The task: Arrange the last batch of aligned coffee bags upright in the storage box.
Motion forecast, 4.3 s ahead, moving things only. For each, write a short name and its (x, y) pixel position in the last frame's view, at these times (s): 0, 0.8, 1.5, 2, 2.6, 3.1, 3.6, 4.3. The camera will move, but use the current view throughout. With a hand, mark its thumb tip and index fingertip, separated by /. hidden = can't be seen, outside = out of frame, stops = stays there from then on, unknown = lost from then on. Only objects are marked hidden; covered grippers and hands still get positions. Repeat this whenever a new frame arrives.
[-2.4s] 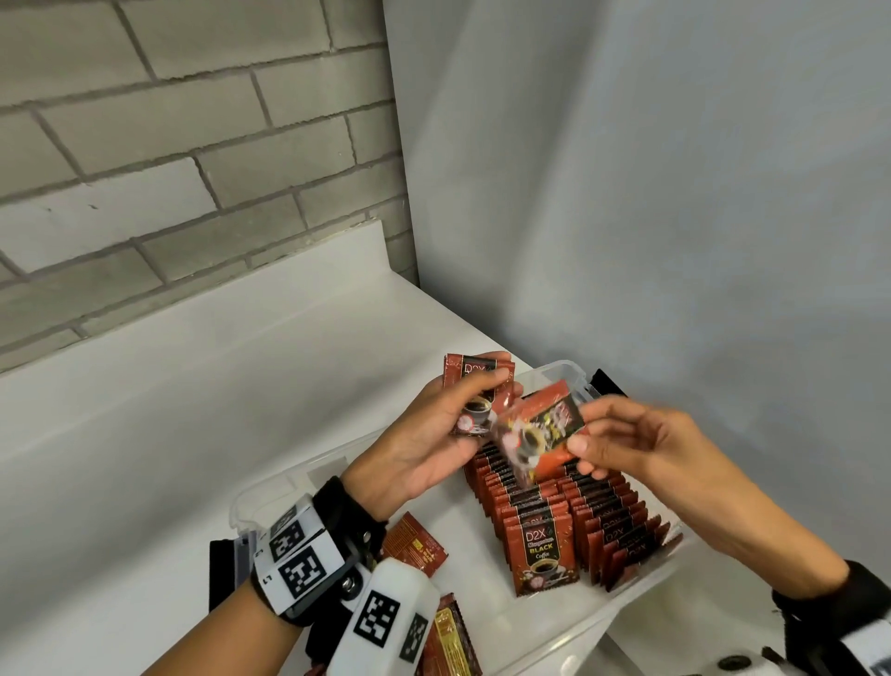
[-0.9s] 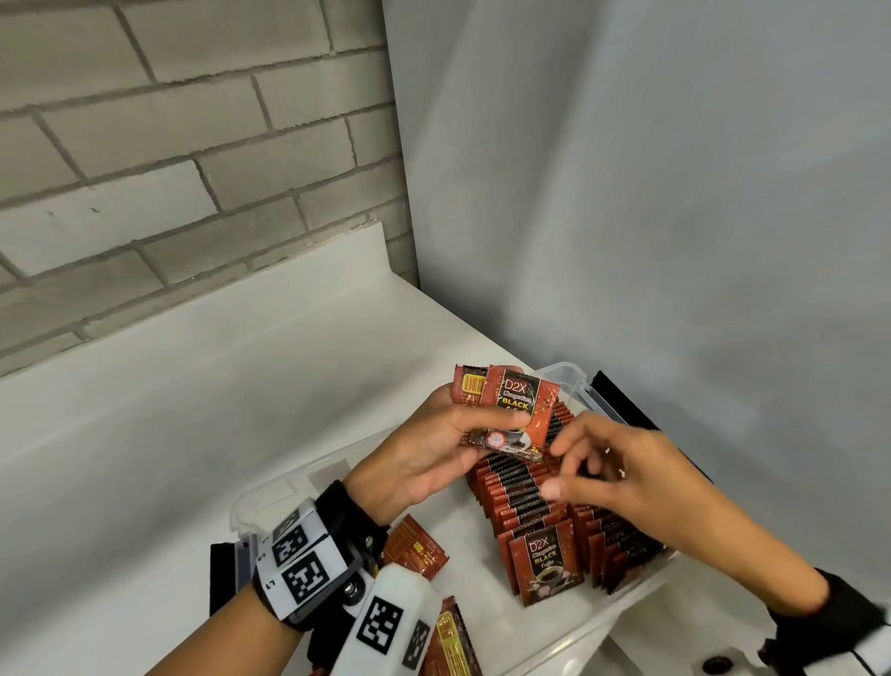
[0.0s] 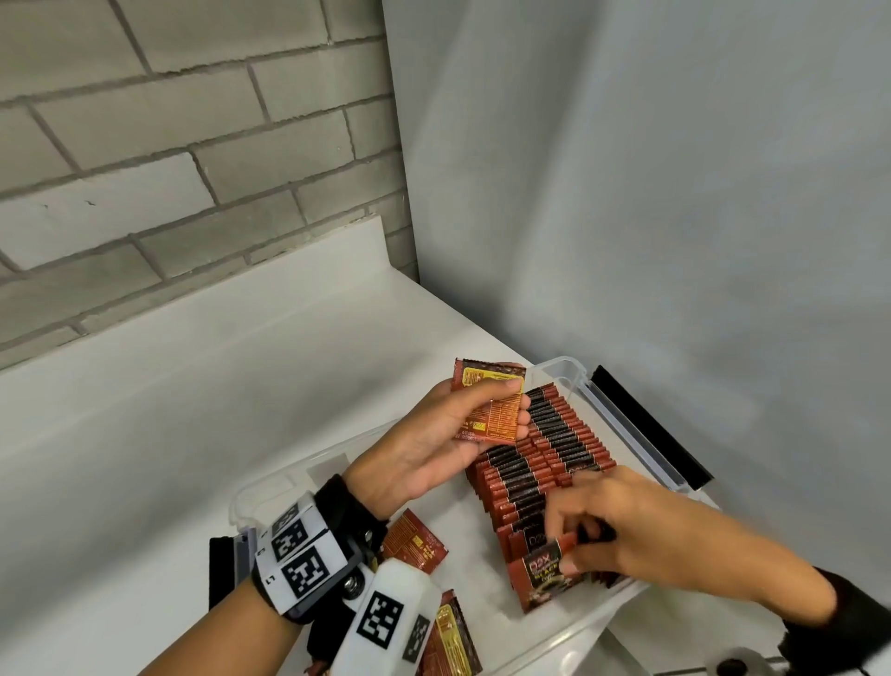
red coffee bag: (544, 573) (544, 555) (551, 553) (551, 553) hidden hidden hidden hidden
red coffee bag: (489, 401) (501, 394) (524, 453) (536, 481) (528, 568) (530, 536) (525, 552) (534, 551)
left hand: (518, 385)/(528, 381) (521, 413)/(531, 387) (540, 458)/(549, 451) (536, 408)/(548, 414) (539, 551)/(541, 535) (475, 563)/(483, 498) (540, 509)/(558, 525) (518, 490)/(549, 504)
right hand: (552, 564)/(551, 554) (545, 548)/(566, 526) (554, 447)/(547, 425) (571, 476)/(566, 450) (526, 560)/(557, 590) (516, 552)/(531, 580) (525, 547)/(552, 587) (523, 554)/(560, 593)

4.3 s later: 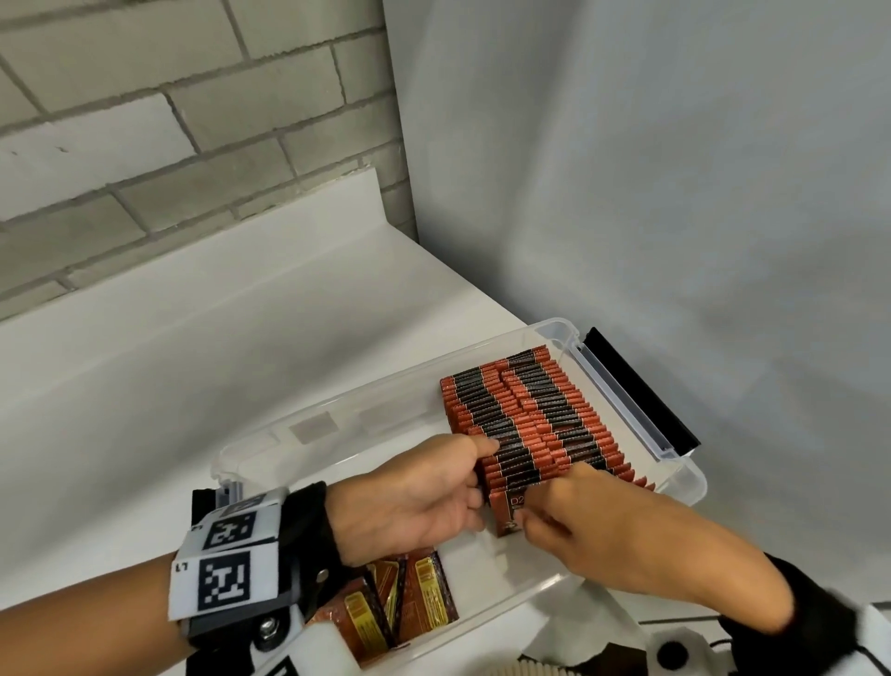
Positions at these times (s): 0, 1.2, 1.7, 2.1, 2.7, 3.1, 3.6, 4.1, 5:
bunch of red coffee bags: (387, 599) (387, 599) (387, 599) (387, 599) (387, 599) (387, 599) (329, 580) (329, 591) (326, 589)
left hand: (500, 451)/(530, 465) (584, 429)/(595, 504) (593, 438)/(595, 511) (495, 477)/(497, 496) (500, 429)/(539, 486) (434, 465)/(448, 439) (381, 562)/(392, 455) (347, 649)/(397, 516) (349, 600)/(373, 544)
right hand: (500, 513)/(534, 551) (615, 496)/(617, 504) (606, 480)/(603, 485) (565, 523)/(583, 547) (493, 532)/(517, 555) (459, 544)/(457, 544) (382, 574)/(388, 465) (392, 654)/(383, 500) (384, 637)/(387, 550)

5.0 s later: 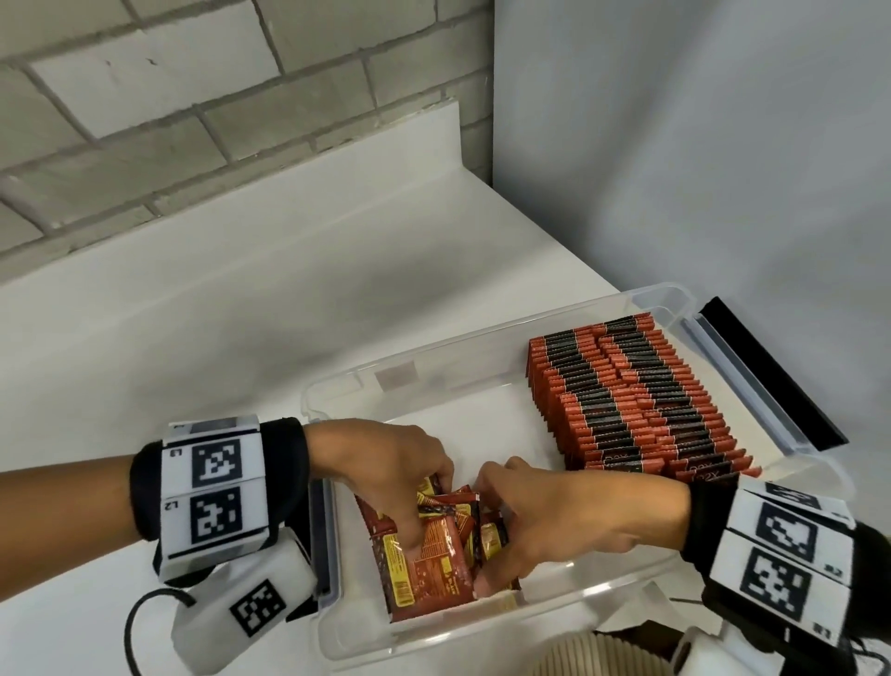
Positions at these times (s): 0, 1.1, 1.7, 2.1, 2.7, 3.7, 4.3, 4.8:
bunch of red coffee bags: (436, 545) (598, 385) (632, 350) (613, 327) (604, 319) (599, 311) (615, 312) (628, 312)
left hand: (430, 549)/(449, 498) (560, 390)/(607, 323) (610, 367)/(640, 333) (604, 354)/(628, 267) (597, 353)/(600, 242) (579, 312)/(593, 249) (582, 300)/(595, 238) (584, 295)/(600, 260)
right hand: (469, 591)/(463, 506) (572, 378)/(556, 303) (596, 374)/(595, 232) (630, 349)/(619, 309) (652, 361)/(640, 330) (637, 376)/(599, 366) (660, 341)/(628, 316) (658, 338)/(641, 322)

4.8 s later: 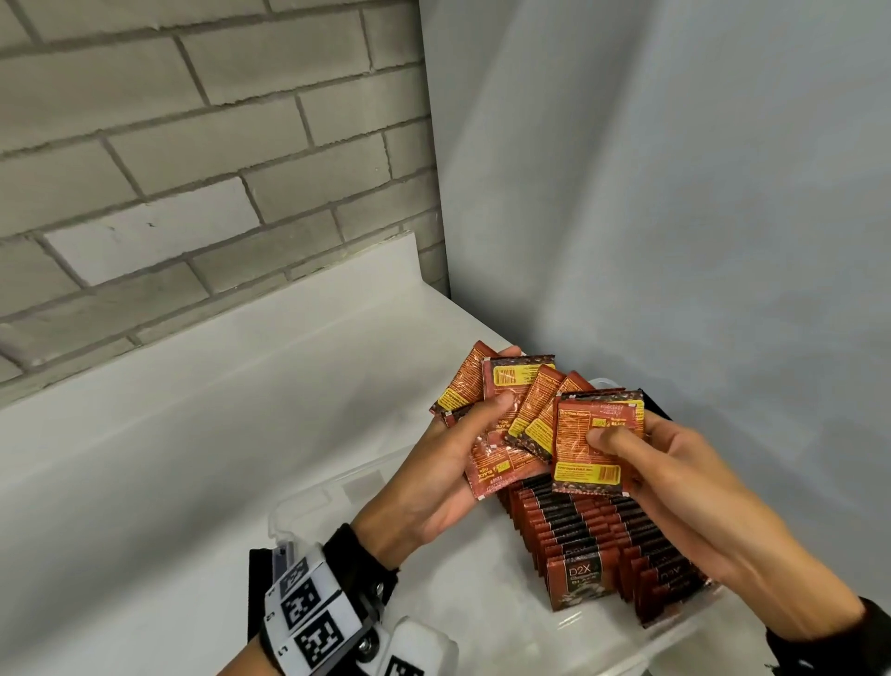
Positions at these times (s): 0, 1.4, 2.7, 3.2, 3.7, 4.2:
bunch of red coffee bags: (536, 425) (543, 435) (599, 489) (612, 497) (592, 518) (587, 504)
left hand: (517, 402)/(529, 371) (484, 363)/(545, 379) (638, 515)/(636, 452) (666, 536)/(618, 402) (623, 492)/(633, 476) (650, 549)/(626, 471)
right hand: (587, 434)/(572, 420) (571, 459)/(553, 437) (572, 583)/(602, 383) (577, 574)/(588, 434) (551, 595)/(572, 401) (565, 588)/(546, 452)

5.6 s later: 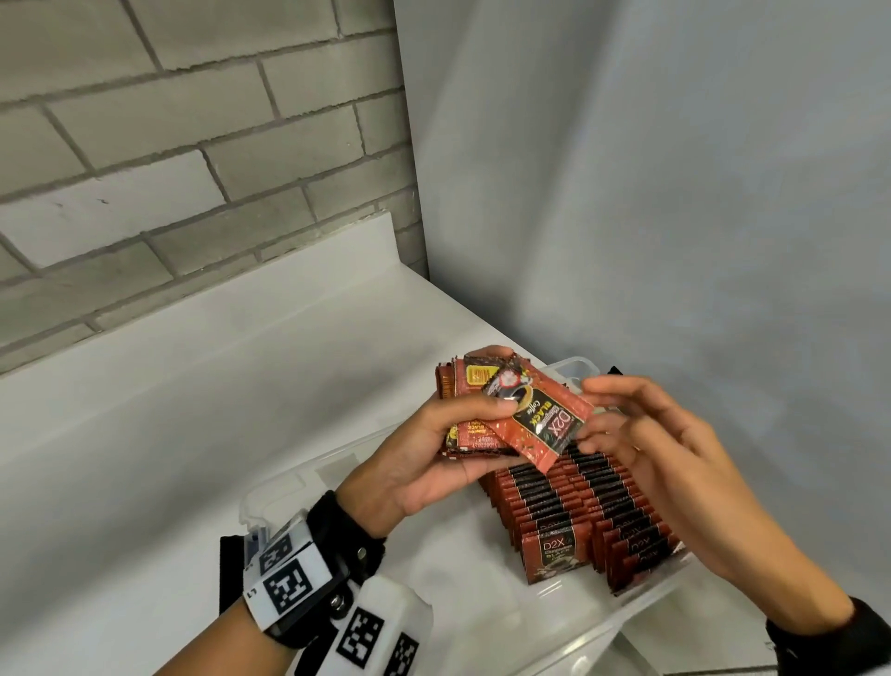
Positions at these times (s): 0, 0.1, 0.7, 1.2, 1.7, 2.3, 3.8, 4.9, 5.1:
bunch of red coffee bags: (475, 406) (469, 404) (481, 401) (482, 405) (489, 414) (494, 427) (487, 410) (485, 417) (485, 419)
red coffee bag: (537, 413) (536, 404) (560, 473) (565, 564) (565, 563) (566, 564) (566, 564) hidden hidden
red coffee bag: hidden hidden (492, 398) (496, 403) (519, 419) (541, 441) (561, 463) (571, 569) (576, 570)
red coffee bag: hidden hidden hidden hidden hidden hidden (497, 410) (506, 422) (515, 426)
left hand: (519, 417)/(534, 379) (512, 408)/(525, 371) (508, 384)/(518, 363) (511, 398)/(517, 362) (523, 424)/(533, 366) (553, 450)/(547, 383) (526, 384)/(526, 359) (516, 418)/(527, 368) (522, 422)/(531, 370)
right hand: (592, 416)/(576, 403) (594, 426)/(565, 437) (618, 480)/(606, 471) (587, 546)/(579, 551) (583, 540)/(576, 541) (567, 472)/(564, 445) (603, 464)/(593, 452) (581, 558)/(591, 556) (570, 529)/(579, 520)

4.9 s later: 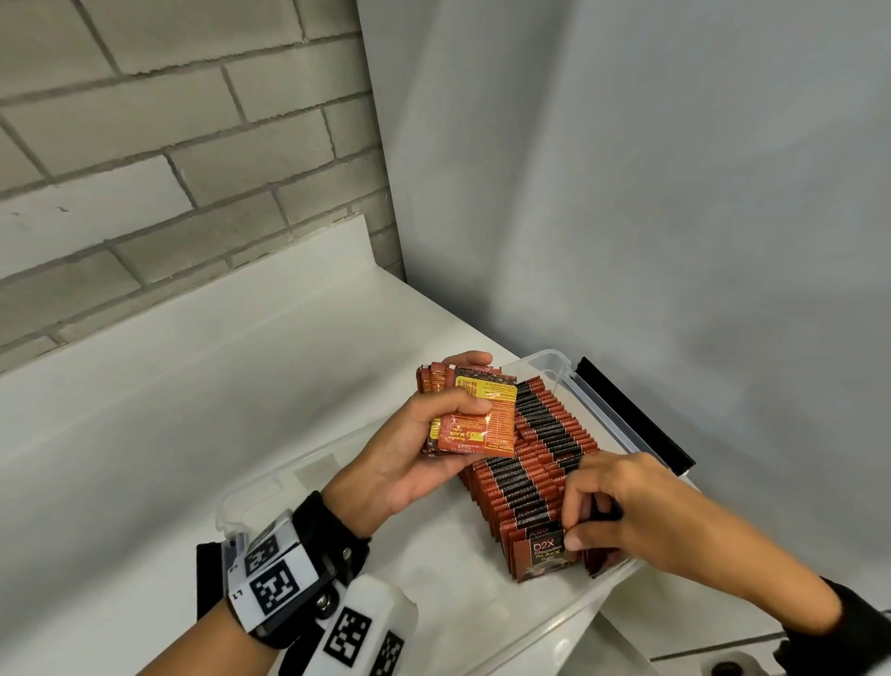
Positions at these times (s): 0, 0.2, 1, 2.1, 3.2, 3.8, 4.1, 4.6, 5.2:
bunch of red coffee bags: (459, 410) (460, 412) (467, 411) (462, 410) (462, 408) (467, 424) (474, 429) (472, 437) (463, 419)
red coffee bag: (479, 413) (487, 416) (535, 395) (528, 474) (553, 560) stops
red coffee bag: hidden hidden (472, 413) (467, 410) (469, 410) (499, 429) (527, 404) (521, 472) (519, 415)
left hand: (489, 410)/(498, 361) (495, 413)/(502, 362) (493, 363)/(506, 377) (495, 395)/(494, 363) (489, 398)/(499, 362) (522, 432)/(511, 371) (483, 375)/(524, 382) (523, 448)/(537, 406) (521, 428)/(522, 368)
right hand: (558, 543)/(567, 539) (546, 515)/(553, 505) (573, 418)/(568, 397) (568, 463)/(560, 455) (562, 546)/(567, 537) (521, 470)/(523, 453) (554, 431)/(554, 419) (559, 439)/(539, 431) (536, 445)/(540, 445)

